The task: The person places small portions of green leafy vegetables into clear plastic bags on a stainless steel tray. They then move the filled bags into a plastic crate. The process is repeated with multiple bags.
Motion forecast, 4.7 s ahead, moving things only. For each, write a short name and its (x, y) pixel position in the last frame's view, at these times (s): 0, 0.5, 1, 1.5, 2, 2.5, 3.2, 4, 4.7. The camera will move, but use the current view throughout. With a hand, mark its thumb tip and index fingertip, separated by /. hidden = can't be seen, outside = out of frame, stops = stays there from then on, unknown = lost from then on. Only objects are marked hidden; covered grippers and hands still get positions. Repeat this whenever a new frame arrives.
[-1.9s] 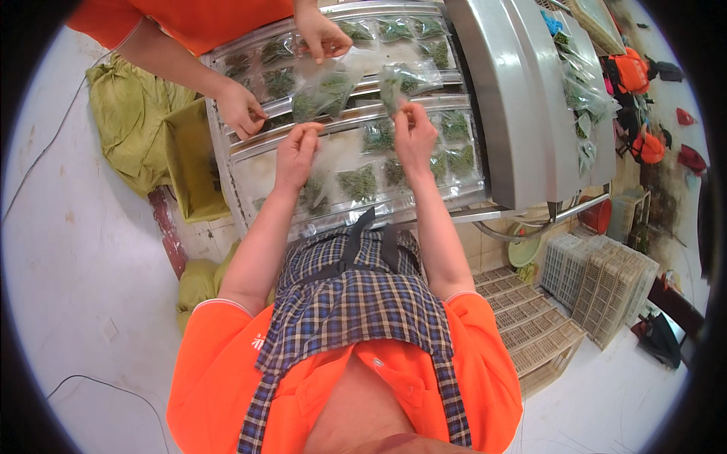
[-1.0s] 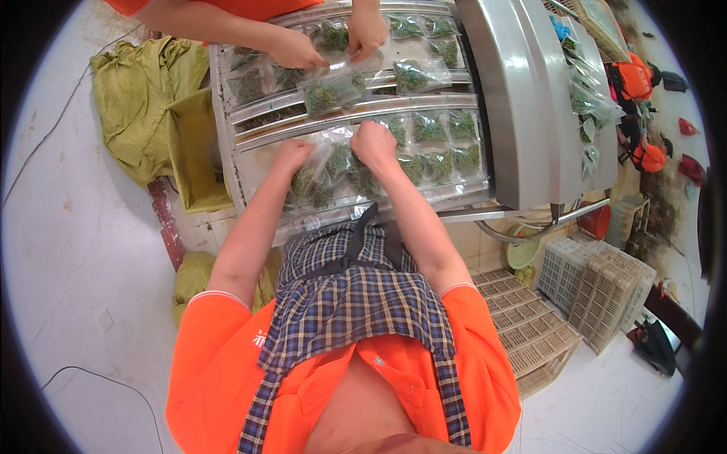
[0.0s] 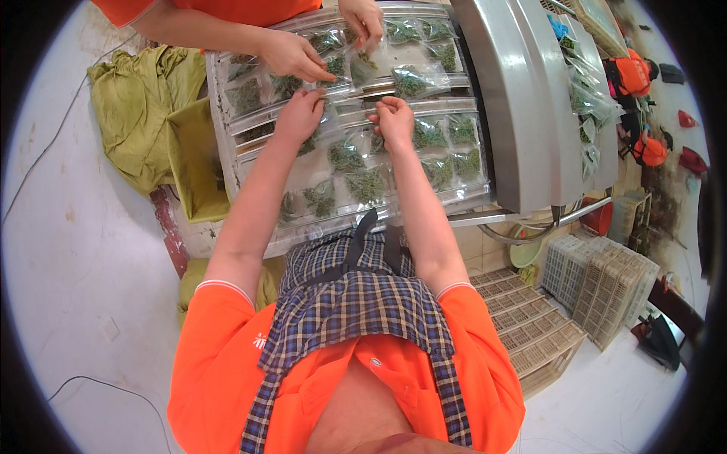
small clear bag of greens: (315, 131) (313, 133) (298, 179) (300, 167) (317, 160) stops
small clear bag of greens: hidden hidden hidden hidden (594, 135) (470, 126) (256, 198) (272, 178) (260, 182)
left hand: (320, 103)/(320, 95) (288, 127)/(289, 126) (272, 177)/(273, 177) (276, 169)/(277, 178) (253, 166)/(257, 164) (317, 172)/(316, 155) (247, 203)/(249, 199) (254, 172)/(255, 180) (291, 170)/(288, 167)
right hand: (378, 107)/(380, 102) (330, 142)/(330, 135) (320, 168)/(319, 168) (318, 148)/(322, 148) (564, 132)/(575, 127) (477, 137)/(483, 125) (277, 189)/(274, 186) (285, 152)/(293, 149) (357, 120)/(353, 117)

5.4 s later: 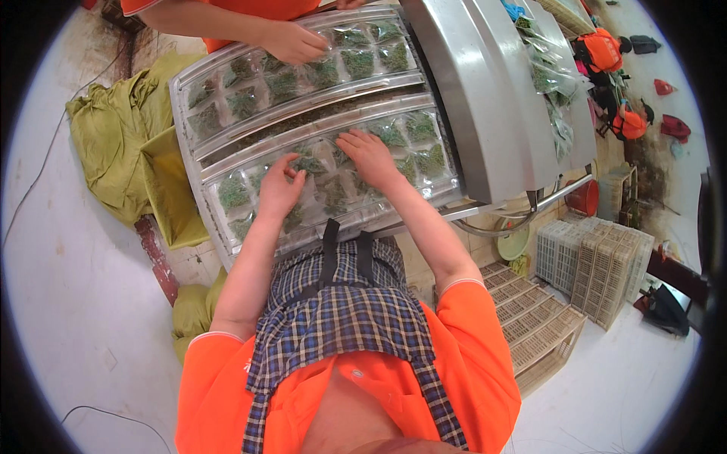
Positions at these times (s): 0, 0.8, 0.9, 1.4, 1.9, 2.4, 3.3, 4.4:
small clear bag of greens: (308, 165) (547, 128) (568, 116) (561, 92) (561, 92) (561, 92) (561, 92) hidden
stainless steel vacuum sealer lid: (511, 89) (511, 89) (511, 89) (496, 78) (504, 52) (500, 30) (302, 124) (311, 109)
left hand: (303, 175)/(296, 157) (525, 96)/(527, 102) (544, 92)/(546, 96) (503, 172)/(505, 160) (363, 295)/(355, 290) (326, 290)/(320, 285) (341, 241)/(338, 239) (493, 159)/(475, 124)
right hand: (355, 156)/(340, 141) (534, 204)/(535, 198) (554, 203)/(555, 198) (555, 171)/(555, 178) (565, 163)/(565, 162) (585, 171)/(585, 171) (360, 267)/(364, 254) (537, 159)/(554, 142)

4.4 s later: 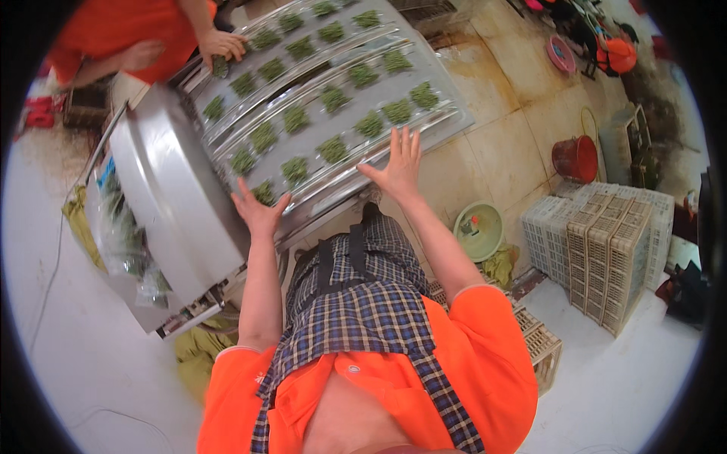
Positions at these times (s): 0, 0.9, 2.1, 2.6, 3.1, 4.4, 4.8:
bunch of vacuum-sealed bags of greens: (352, 136) (452, 65) (433, 46) hidden hidden hidden hidden
bunch of vacuum-sealed bags of greens: (329, 100) (329, 100) (436, 85) (452, 72) (449, 61) hidden hidden
vacuum-sealed bag of greens: (242, 161) (242, 161) (380, 69) (377, 69) (385, 92) hidden hidden
left hand: (291, 196)/(242, 176) (453, 75)/(443, 43) (429, 111)/(432, 78) (417, 77)/(420, 66) (348, 156)/(346, 142) (168, 285)/(171, 284) (170, 281)/(170, 278)
right hand: (359, 170)/(394, 129) (463, 68)/(463, 68) (450, 95)/(455, 83) (454, 80)/(460, 73) (397, 106)/(392, 97) (301, 169)/(298, 165) (216, 228)/(213, 221)

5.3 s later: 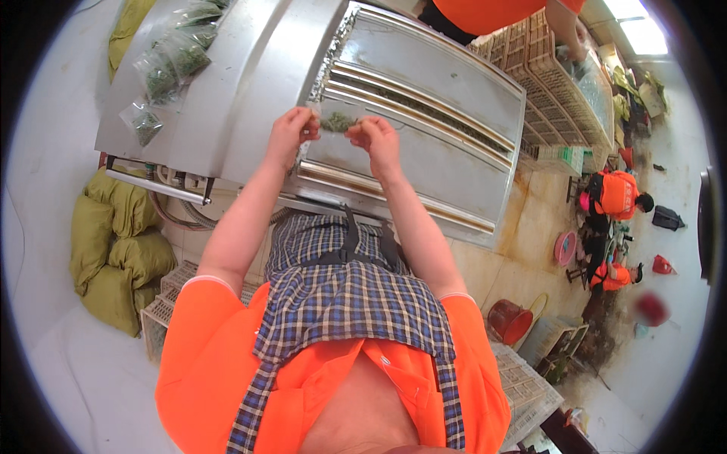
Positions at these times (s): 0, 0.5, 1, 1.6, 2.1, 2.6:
small clear bag of greens: (335, 123) (337, 135) (300, 141) hidden hidden hidden
left hand: (309, 113)/(312, 116) (317, 140)/(317, 129) (274, 151)/(280, 116) (328, 165)/(336, 145) (493, 273)/(498, 270) (568, 249)/(569, 243)
right hand: (359, 122)/(356, 121) (353, 156)/(359, 149) (317, 161)/(320, 156) (349, 190)/(353, 182) (483, 276)/(483, 272) (499, 317)/(497, 317)

